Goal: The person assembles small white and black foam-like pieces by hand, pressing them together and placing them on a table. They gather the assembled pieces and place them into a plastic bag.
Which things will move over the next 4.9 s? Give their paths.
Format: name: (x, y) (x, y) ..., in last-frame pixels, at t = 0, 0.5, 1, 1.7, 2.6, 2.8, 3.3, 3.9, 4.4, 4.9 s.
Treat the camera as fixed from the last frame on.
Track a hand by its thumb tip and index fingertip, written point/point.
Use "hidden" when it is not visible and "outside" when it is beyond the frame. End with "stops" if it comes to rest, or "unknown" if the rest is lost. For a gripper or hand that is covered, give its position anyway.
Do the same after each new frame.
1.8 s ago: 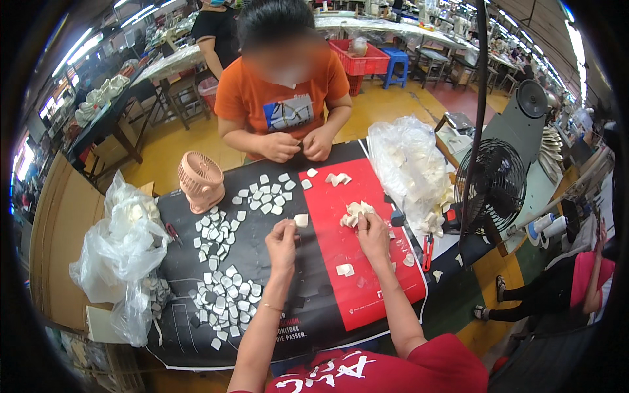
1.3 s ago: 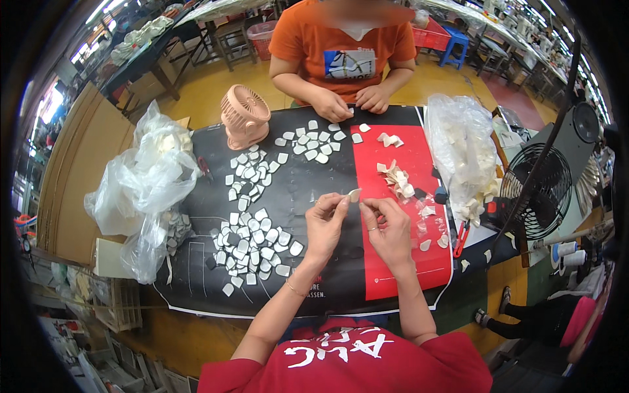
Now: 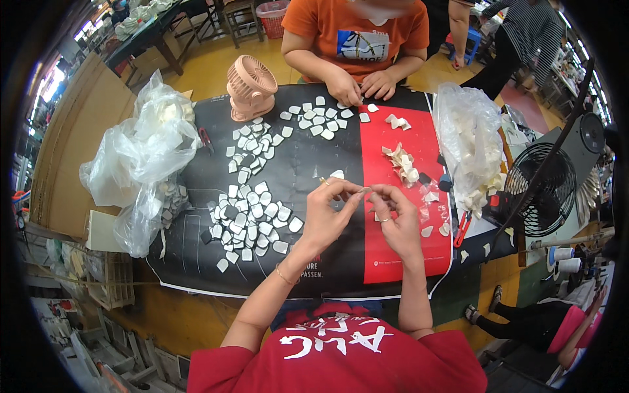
white foam piece: (366, 190) (362, 230) (355, 228) (359, 209) (342, 266) (338, 256) (336, 237) (332, 237) stops
left hand: (359, 199)/(361, 189) (353, 240)/(356, 231) (345, 237)/(352, 231) (350, 217)/(350, 213) (334, 270)/(331, 254) (333, 267)/(330, 257) (318, 247)/(318, 235) (325, 258)/(321, 240) stops
right hand: (374, 198)/(372, 189) (366, 238)/(362, 224) (364, 241)/(360, 237) (365, 222)/(366, 215) (347, 263)/(338, 249) (341, 260)/(341, 241) (340, 239)/(342, 237) (336, 238)/(340, 238) (335, 239)/(338, 238) (331, 236)/(337, 240)

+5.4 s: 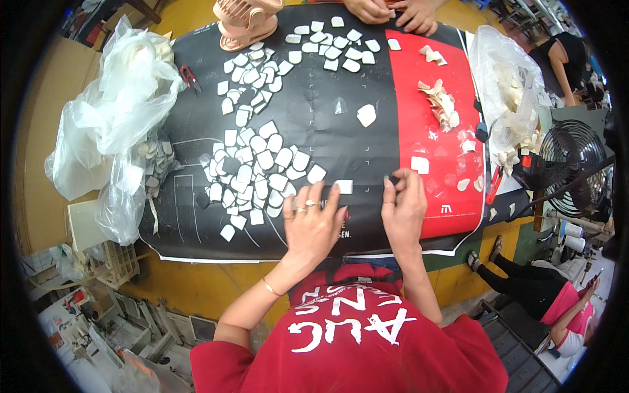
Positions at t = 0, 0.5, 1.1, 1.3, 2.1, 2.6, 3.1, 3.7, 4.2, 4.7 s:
small stack of cream-white foam pieces: (367, 115) (367, 115) (367, 115) (367, 115) (383, 183) (366, 148) (352, 120) stops
white foam piece: (344, 186) (311, 185) hidden hidden hidden hidden hidden hidden hidden hidden
white foam piece: hidden hidden hidden hidden (370, 120) (384, 147) (399, 179) (386, 226) (385, 232) (377, 197)
black foam piece: (393, 180) (376, 196) (380, 201) (378, 189) (377, 192) stops
left hand: (339, 210)/(335, 189) (357, 205)/(357, 178) (360, 202)/(367, 168) (359, 148)/(357, 130) (371, 177)/(370, 172) (370, 120)/(363, 115) (383, 170)/(392, 171) (373, 231)/(375, 226) (370, 243)/(380, 241) (362, 220)/(366, 211)
right hand: (389, 182)/(398, 174) (381, 196)/(389, 191) (376, 205)/(376, 185) (377, 190)/(383, 176) (393, 178)/(383, 166) (398, 175)/(401, 164) (403, 186)/(390, 174) (397, 214)/(385, 211) (382, 229)/(375, 225) (375, 194)/(375, 173)

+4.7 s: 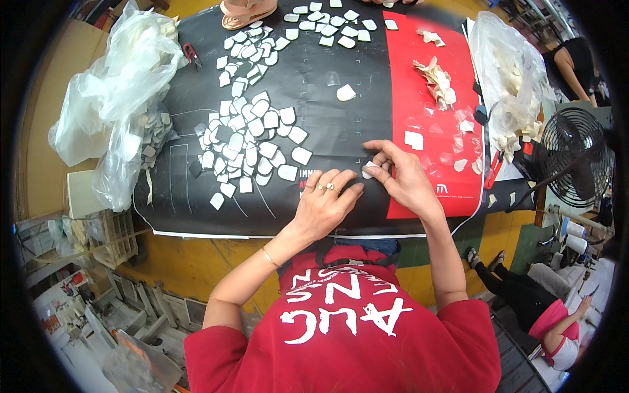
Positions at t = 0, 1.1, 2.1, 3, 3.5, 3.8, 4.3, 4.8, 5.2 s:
white foam piece: (369, 170) (369, 166) (368, 167) (290, 167) hidden hidden hidden hidden hidden
clear plastic bag of foam pieces: (131, 157) (131, 157) (131, 157) (131, 157) (131, 157) (131, 157) (131, 157) (131, 157) (146, 155)
bunch of white-and-black foam pieces: (246, 144) (246, 144) (246, 144) (246, 144) (251, 135) (256, 138) (249, 130) (267, 108) (278, 84)
left hand: (354, 196)/(358, 186) (356, 191)/(362, 174) (350, 194)/(362, 173) (314, 189)/(277, 167) (272, 149)/(217, 144) (233, 142)/(185, 147) (260, 122)/(240, 103) (214, 117)/(183, 108) (165, 180)/(164, 170)
right hand: (367, 168)/(368, 147) (369, 167)/(374, 141) (373, 155)/(383, 137) (373, 153)/(378, 149) (351, 167)/(368, 141) (315, 210)/(321, 131) (260, 144)/(241, 107) (274, 118)/(262, 101) (277, 83)/(282, 73)

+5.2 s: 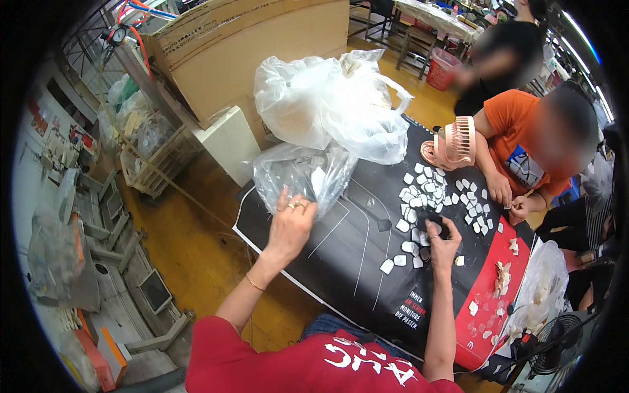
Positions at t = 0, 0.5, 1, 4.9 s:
clear plastic bag of foam pieces: (303, 177) (324, 212) (315, 207) (327, 209)
bunch of white-and-black foam pieces: (434, 228) (407, 222) (306, 193) (335, 204)
left hand: (308, 213)/(313, 206) (366, 254)/(377, 243) (343, 243)/(347, 230) (462, 281)/(465, 200)
right hand: (428, 223)/(433, 217) (400, 203)/(397, 199) (301, 198)/(305, 185) unknown

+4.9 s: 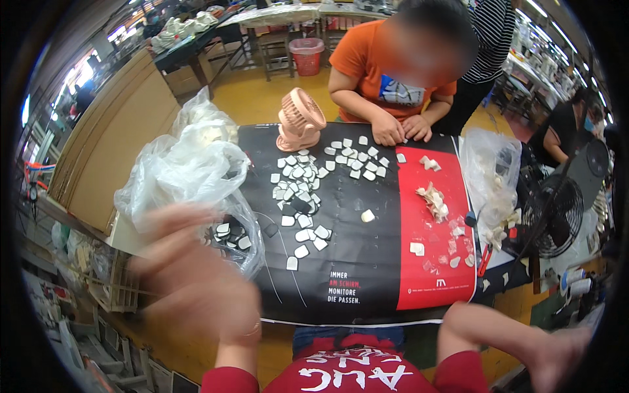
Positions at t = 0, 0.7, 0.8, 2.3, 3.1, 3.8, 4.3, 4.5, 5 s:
clear plastic bag of foam pieces: (231, 239) (231, 239) (231, 239) (231, 239) (215, 245) (224, 247) stops
bunch of white-and-black foam pieces: (298, 185) (298, 199) (297, 202) (325, 181) (204, 242) hidden hidden hidden hidden
bunch of white-and-black foam pieces: (357, 158) (357, 158) (357, 158) (357, 158) (357, 158) (357, 158) (357, 158) (340, 163) (345, 161)
left hand: (275, 253)/(210, 188) (328, 235)/(278, 206) (326, 232)/(276, 202) (220, 271)/(174, 279) (182, 264)/(160, 254) (314, 254)/(274, 226) (323, 220)/(286, 190) (316, 212)/(277, 191) (310, 210)/(281, 193)

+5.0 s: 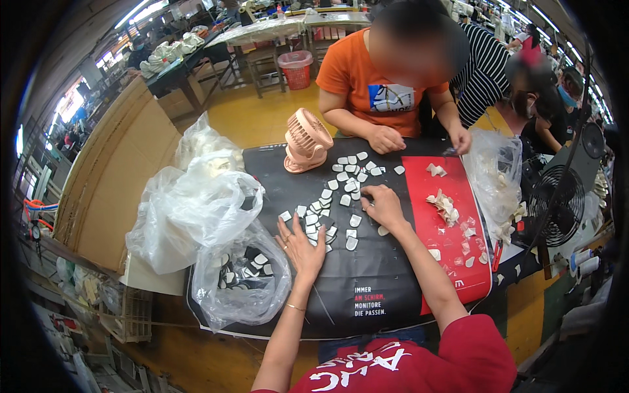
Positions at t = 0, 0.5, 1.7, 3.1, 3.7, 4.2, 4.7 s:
bunch of white-and-black foam pieces: (354, 177) (355, 180) (331, 225) (251, 268) stops
bunch of white-and-black foam pieces: hidden hidden hidden (333, 215) (329, 210) (329, 213) (332, 228)
left hand: (324, 229)/(293, 214) (320, 229)/(295, 216) (330, 216)/(296, 204) (345, 301)/(328, 277) (336, 232)/(307, 211) (320, 208)/(291, 198) (327, 211)/(305, 195)
right hand: (361, 199)/(363, 190) (391, 184)/(391, 177) (324, 236)/(315, 213) (371, 224)/(373, 219) (426, 242)/(430, 233) (330, 166)/(336, 153) (330, 216)/(325, 206)

